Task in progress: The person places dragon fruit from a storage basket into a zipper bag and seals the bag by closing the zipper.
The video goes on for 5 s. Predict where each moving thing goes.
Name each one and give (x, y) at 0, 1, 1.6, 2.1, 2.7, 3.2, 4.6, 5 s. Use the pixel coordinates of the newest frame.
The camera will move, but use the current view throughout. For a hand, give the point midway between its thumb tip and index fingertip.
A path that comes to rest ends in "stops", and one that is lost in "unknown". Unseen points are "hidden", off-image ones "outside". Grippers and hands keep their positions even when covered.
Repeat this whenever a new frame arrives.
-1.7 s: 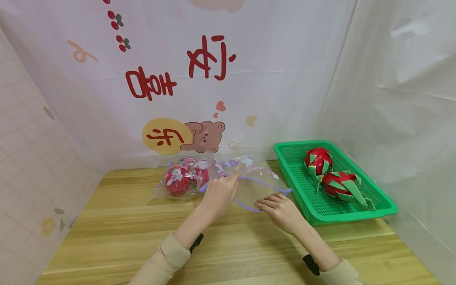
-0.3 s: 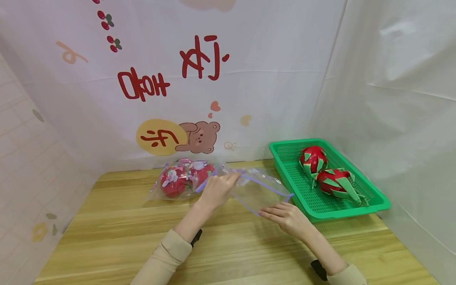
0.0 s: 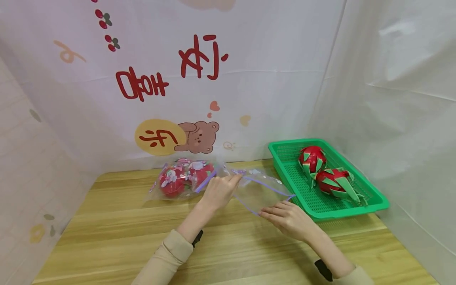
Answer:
clear zipper bag with purple seal: (256, 189) (257, 188) (255, 189) (255, 189) (255, 187) (248, 179) (243, 174) (241, 175)
dragon fruit with long green leaves: (335, 182) (332, 183) (329, 183) (331, 172) (300, 171) (270, 199) (258, 197) (256, 199)
right hand: (265, 217) (328, 176) (326, 180) (326, 170) (302, 173) (272, 205) (258, 204) (251, 207)

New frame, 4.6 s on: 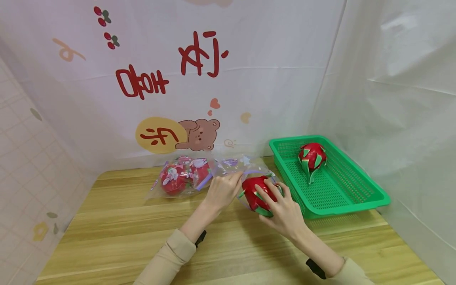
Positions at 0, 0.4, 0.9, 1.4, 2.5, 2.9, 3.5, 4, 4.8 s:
dragon fruit with long green leaves: (259, 195) (257, 197) (256, 197) (255, 198) (255, 191) (254, 184) (254, 182) (252, 178) (251, 175)
left hand: (243, 178) (246, 181) (246, 187) (242, 190) (244, 184) (247, 185) (247, 184) stops

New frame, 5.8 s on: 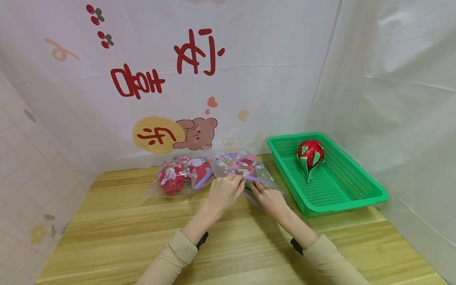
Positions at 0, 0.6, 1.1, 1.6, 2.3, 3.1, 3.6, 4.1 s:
right hand: (256, 193) (255, 190) (256, 192) (278, 166) (311, 151) (312, 156) (311, 157) (314, 160)

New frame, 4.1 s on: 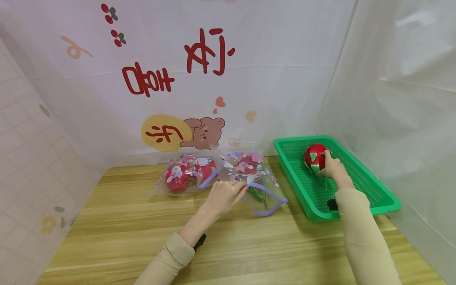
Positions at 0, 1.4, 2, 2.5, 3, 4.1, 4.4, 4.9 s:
round red dragon fruit: (317, 158) (316, 159) (314, 162) (309, 161) (303, 150) (258, 203) (257, 209) (259, 211)
left hand: (247, 189) (248, 188) (246, 187) (245, 187) (243, 188) (239, 184) stops
right hand: (322, 164) (316, 159) (313, 160) (307, 160) (302, 152) (259, 216) stops

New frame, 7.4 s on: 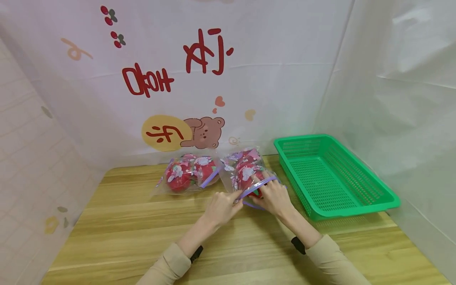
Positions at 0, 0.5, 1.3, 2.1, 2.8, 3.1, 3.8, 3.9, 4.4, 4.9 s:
dragon fruit with long green leaves: (247, 160) (247, 160) (247, 160) (247, 160) (247, 160) (247, 160) (247, 160) (247, 160) (252, 165) (260, 171)
round red dragon fruit: (249, 183) (248, 185) (242, 180) (241, 180) (240, 179) (238, 178) (238, 178) (238, 178) (236, 174) (235, 175)
left hand: (242, 197) (240, 199) (239, 201) (239, 200) (239, 197) (238, 198) (233, 200) (232, 199) (228, 187) (216, 173)
right hand: (250, 188) (248, 197) (244, 193) (249, 197) (247, 197) (257, 208) (284, 200) (284, 200) (283, 195) (291, 172)

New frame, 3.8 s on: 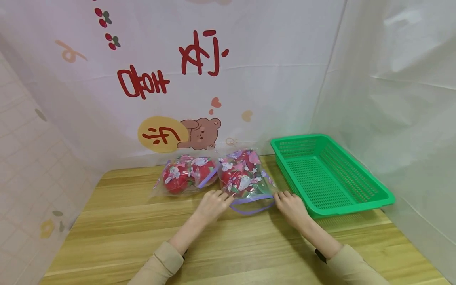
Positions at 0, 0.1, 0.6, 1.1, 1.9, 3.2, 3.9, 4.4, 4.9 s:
clear zipper bag with purple seal: (245, 178) (245, 178) (244, 176) (247, 172) (244, 184) (234, 182) (243, 180) stops
dragon fruit with long green leaves: (248, 161) (248, 161) (248, 165) (256, 170) (259, 196) (248, 199) (260, 195) (260, 192) (265, 191)
round red dragon fruit: (234, 178) (234, 178) (233, 175) (232, 175) (228, 193) (219, 195) (216, 206) (217, 207) (221, 209)
left hand: (230, 200) (230, 200) (225, 187) (213, 173) (203, 161) (198, 170) (209, 182) (213, 186) (210, 191)
right hand: (281, 199) (281, 199) (280, 194) (288, 172) (293, 156) (250, 167) (212, 184) (214, 183) (220, 185)

